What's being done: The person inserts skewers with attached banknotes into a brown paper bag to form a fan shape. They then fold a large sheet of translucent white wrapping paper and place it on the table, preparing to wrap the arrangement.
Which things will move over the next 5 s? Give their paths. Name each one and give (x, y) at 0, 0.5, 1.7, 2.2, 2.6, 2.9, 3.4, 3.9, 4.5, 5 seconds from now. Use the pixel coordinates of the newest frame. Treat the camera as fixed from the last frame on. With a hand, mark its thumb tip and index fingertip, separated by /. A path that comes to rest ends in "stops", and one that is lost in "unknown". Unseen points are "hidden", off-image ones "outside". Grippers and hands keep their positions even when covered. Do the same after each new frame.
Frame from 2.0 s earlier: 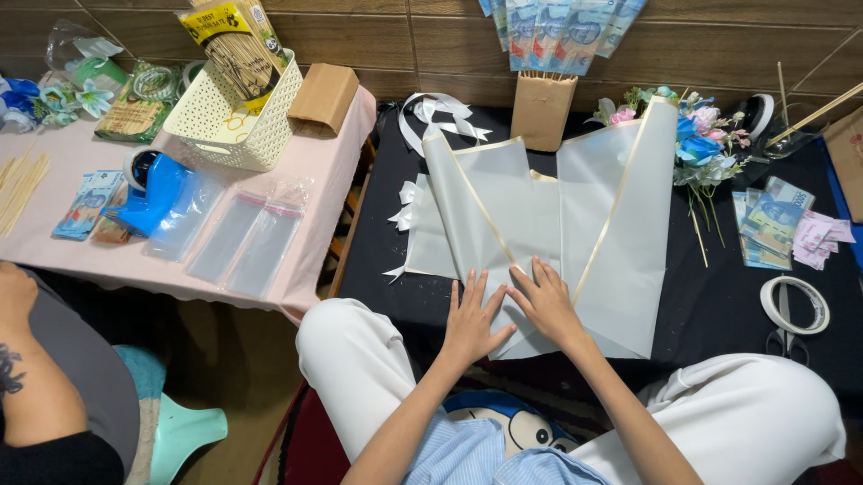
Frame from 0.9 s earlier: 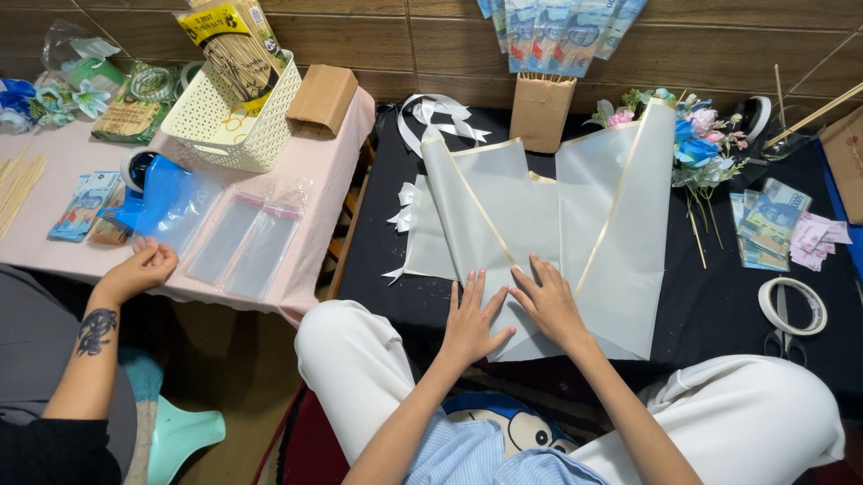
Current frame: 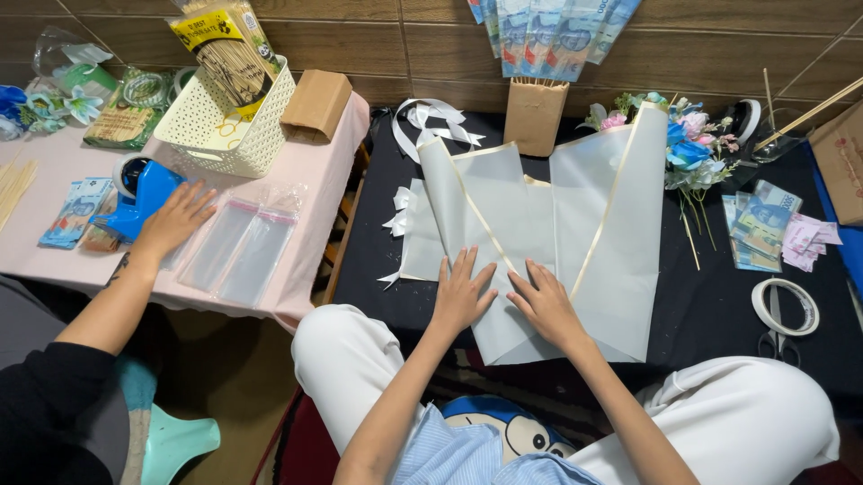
right hand: (508, 293)/(509, 274) (509, 291)/(511, 270) (522, 287)/(520, 268) (519, 292)/(523, 274) (517, 289)/(523, 271) (520, 289)/(524, 271) (525, 290)/(530, 272) (527, 276)/(518, 255) stops

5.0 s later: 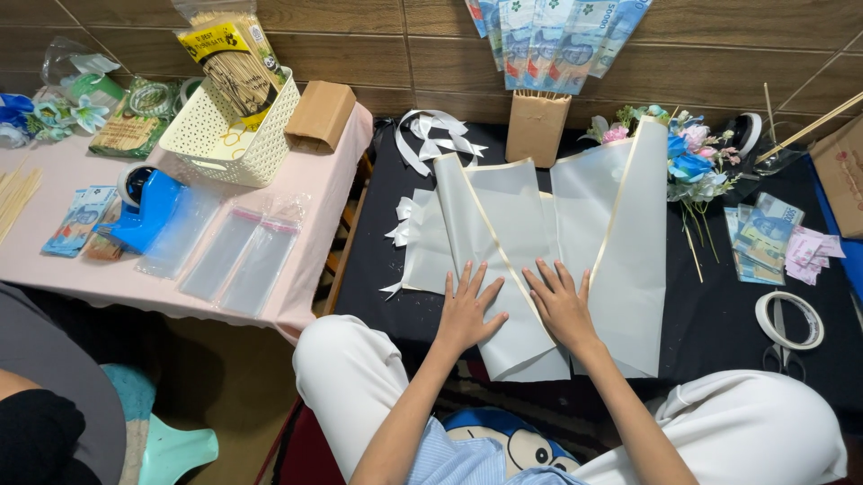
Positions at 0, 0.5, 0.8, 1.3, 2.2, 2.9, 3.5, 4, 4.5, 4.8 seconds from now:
right hand: (532, 293)/(521, 271) (537, 290)/(528, 268) (593, 279)/(589, 255) (767, 199)/(766, 187) (750, 177)/(746, 181) (741, 182)/(739, 191) (757, 206)/(754, 210) (684, 256)/(678, 245) (535, 277)/(515, 235) (526, 276)/(506, 235)

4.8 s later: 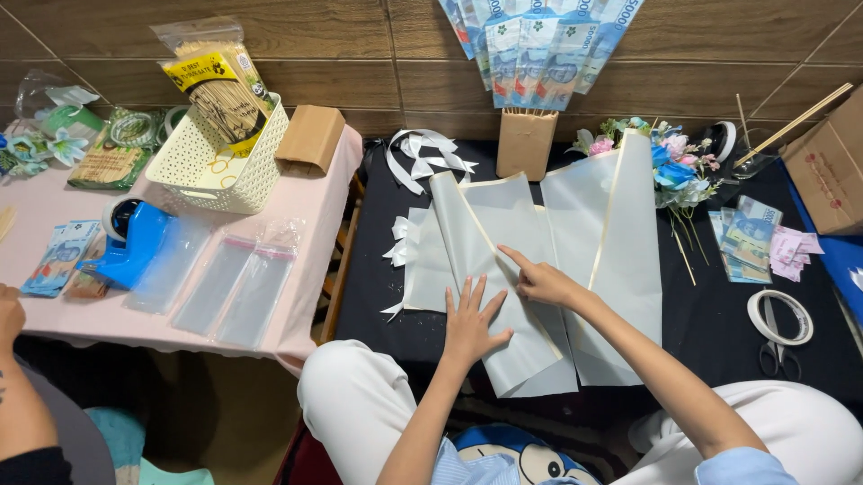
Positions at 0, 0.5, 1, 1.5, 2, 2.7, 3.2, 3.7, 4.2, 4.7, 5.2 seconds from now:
translucent white wrapping sheet with gold trim: (498, 279) (497, 280) (498, 281) (498, 283) (499, 285) (505, 284) (505, 304) (498, 299) (500, 293) stops
translucent white wrapping sheet with gold trim: (608, 259) (608, 259) (608, 259) (608, 259) (608, 259) (603, 258) (599, 276) (576, 293) (573, 287) stops
left hand: (512, 331)/(505, 293) (511, 333)/(504, 294) (512, 333)/(504, 295) (512, 336)/(505, 297) (514, 337)/(507, 298) (489, 313)/(459, 282) (479, 338)/(473, 314) (478, 334)/(474, 314) (478, 328)/(465, 311) (478, 326)/(464, 309) (494, 331)/(460, 303)
right hand: (524, 288)/(502, 248) (520, 287)/(494, 250) (517, 288)/(492, 251) (521, 287)/(512, 244) (517, 292)/(514, 246) (646, 293)/(663, 287) (642, 316)/(642, 311) (591, 349)/(600, 323) (581, 341)/(593, 317) (574, 340)/(585, 317) (575, 336)/(593, 313)

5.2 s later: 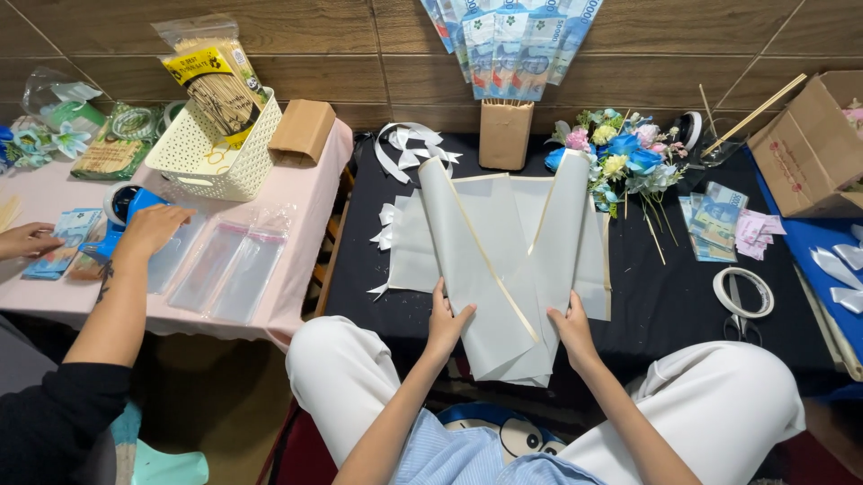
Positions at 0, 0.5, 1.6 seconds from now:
left hand: (472, 305)/(441, 281) (475, 308)/(441, 274) (500, 351)/(504, 316)
right hand: (549, 310)/(568, 290) (550, 308)/(569, 286) (563, 308)/(583, 268)

